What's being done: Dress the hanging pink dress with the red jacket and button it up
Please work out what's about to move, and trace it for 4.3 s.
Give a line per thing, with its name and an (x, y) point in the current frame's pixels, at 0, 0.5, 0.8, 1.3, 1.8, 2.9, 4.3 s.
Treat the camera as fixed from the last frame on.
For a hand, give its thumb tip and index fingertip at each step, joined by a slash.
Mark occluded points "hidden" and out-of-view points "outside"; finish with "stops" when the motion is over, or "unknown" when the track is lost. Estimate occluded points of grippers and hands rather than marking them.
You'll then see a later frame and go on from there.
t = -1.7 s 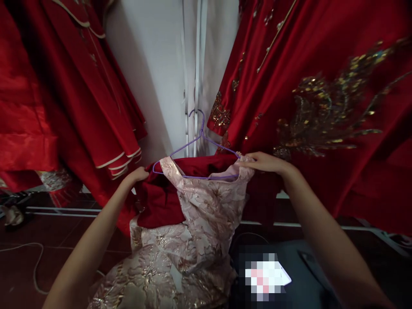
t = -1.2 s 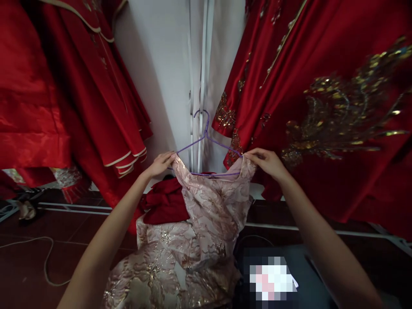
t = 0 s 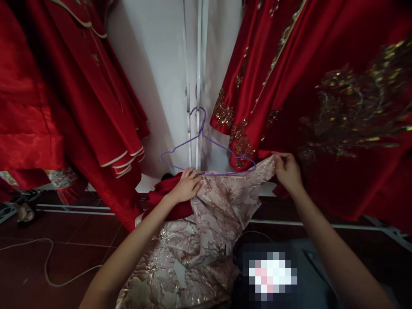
pink brocade dress: (205, 236) (210, 235) (212, 232) (207, 230) (209, 231) (204, 233) (199, 241)
red jacket with flower clasps: (169, 202) (169, 202) (169, 202) (169, 202) (169, 202) (172, 190) (182, 171)
left hand: (203, 183)/(206, 183) (213, 188)/(215, 189) (198, 176)/(202, 178) (164, 172)/(164, 174) (172, 159)/(173, 160) (194, 143)/(192, 146) (184, 152)/(180, 157)
right hand: (275, 156)/(275, 156) (260, 149)/(257, 147) (245, 150)/(243, 150) (247, 146)/(247, 146) (246, 147)/(247, 148) (243, 157)/(251, 162) (266, 142)/(266, 136)

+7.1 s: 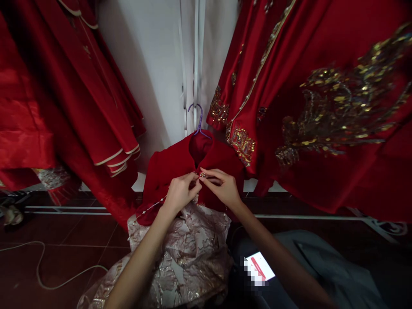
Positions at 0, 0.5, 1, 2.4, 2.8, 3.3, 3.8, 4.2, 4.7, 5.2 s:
left hand: (199, 183)/(201, 183) (203, 193)/(208, 180) (176, 196)/(171, 181) (178, 185)/(177, 179) (178, 185)/(177, 179) (178, 185)/(177, 182) (183, 205)/(179, 189) (183, 206)/(181, 191) (182, 207)/(171, 192) (164, 191)/(159, 179)
right hand: (204, 181)/(201, 170) (206, 175)/(205, 168) (220, 191)/(221, 178) (183, 185)/(182, 179) (182, 184)/(182, 177) (183, 182)/(181, 178) (202, 198)/(200, 197) (202, 208)/(201, 203) (202, 209)/(202, 205) (204, 209)/(207, 207)

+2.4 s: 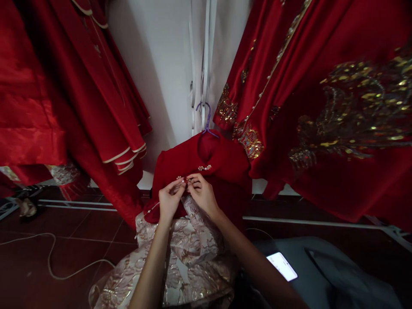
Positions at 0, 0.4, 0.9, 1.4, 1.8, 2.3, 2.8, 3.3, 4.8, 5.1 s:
left hand: (185, 185)/(184, 179) (185, 185)/(183, 179) (184, 185)/(184, 182) (189, 205)/(185, 189) (189, 207)/(188, 191) (188, 208)/(177, 192) (170, 190)/(166, 178) (193, 202)/(189, 192) (196, 222)/(200, 207) (189, 217)/(184, 206)
right hand: (190, 185)/(188, 179) (189, 184)/(189, 176) (190, 182)/(188, 178) (209, 199)/(207, 198) (209, 210)/(208, 204) (209, 210)/(209, 206) (211, 210)/(214, 208) (211, 210)/(215, 210) (218, 203)/(225, 199) (223, 203)/(221, 198)

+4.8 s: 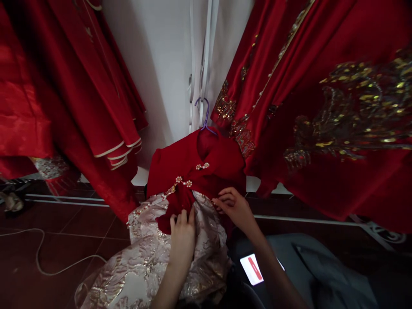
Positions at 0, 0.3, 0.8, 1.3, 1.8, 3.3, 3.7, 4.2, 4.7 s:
left hand: (190, 219)/(195, 204) (183, 214)/(179, 203) (189, 210)/(185, 202) (191, 208)/(189, 206) (189, 208)/(189, 203) (191, 207)/(189, 205) (187, 201)/(186, 200) (181, 180)/(183, 176) (182, 182)/(180, 180)
right hand: (213, 200)/(220, 197) (218, 201)/(216, 196) (191, 200)/(191, 199) (193, 206)/(190, 201) (193, 206)/(186, 200) (198, 202)/(195, 200) (199, 205)/(196, 201) (206, 207)/(202, 204) (206, 207)/(202, 205)

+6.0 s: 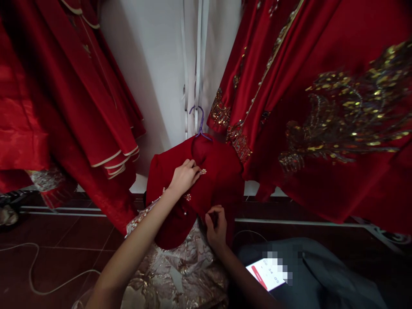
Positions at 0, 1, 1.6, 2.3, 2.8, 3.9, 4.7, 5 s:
pink brocade dress: (192, 248) (192, 248) (192, 248) (199, 236) (197, 237) (201, 242) stops
red jacket with flower clasps: (197, 187) (200, 188) (189, 159) (166, 190) (157, 212) stops
left hand: (202, 174)/(201, 173) (205, 174)/(206, 173) (159, 159)/(159, 150) (157, 169)/(157, 170) unknown
right hand: (210, 214)/(210, 214) (214, 157)/(207, 152) (220, 153)/(226, 154) (233, 163)/(235, 166) (248, 158)/(243, 159) (243, 192)/(238, 185) (266, 166)/(263, 162) (262, 163)/(258, 159)

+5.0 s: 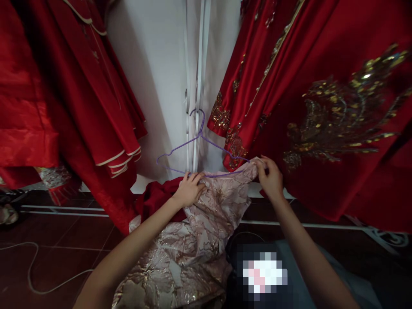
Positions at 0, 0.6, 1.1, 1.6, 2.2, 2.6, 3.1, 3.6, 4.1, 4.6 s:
red jacket with flower clasps: (158, 200) (158, 200) (158, 200) (158, 200) (158, 200) (158, 200) (162, 202) (181, 185) (169, 177) hidden
left hand: (205, 191)/(205, 188) (174, 172)/(177, 174) (159, 171)/(161, 172) (164, 161)/(167, 162) (160, 164)/(163, 163) (162, 166)/(163, 171) (162, 176)/(154, 178) (187, 142)/(183, 149) (180, 153)/(174, 163) (175, 154)/(173, 162)
right hand: (259, 164)/(255, 160) (238, 152)/(237, 156) (240, 149)/(240, 154) (240, 149)/(240, 155) (239, 150)/(240, 155) (239, 151)/(238, 157) (238, 151)/(237, 157) (237, 157)/(241, 165) (209, 157)/(218, 166) (200, 172)/(195, 171)

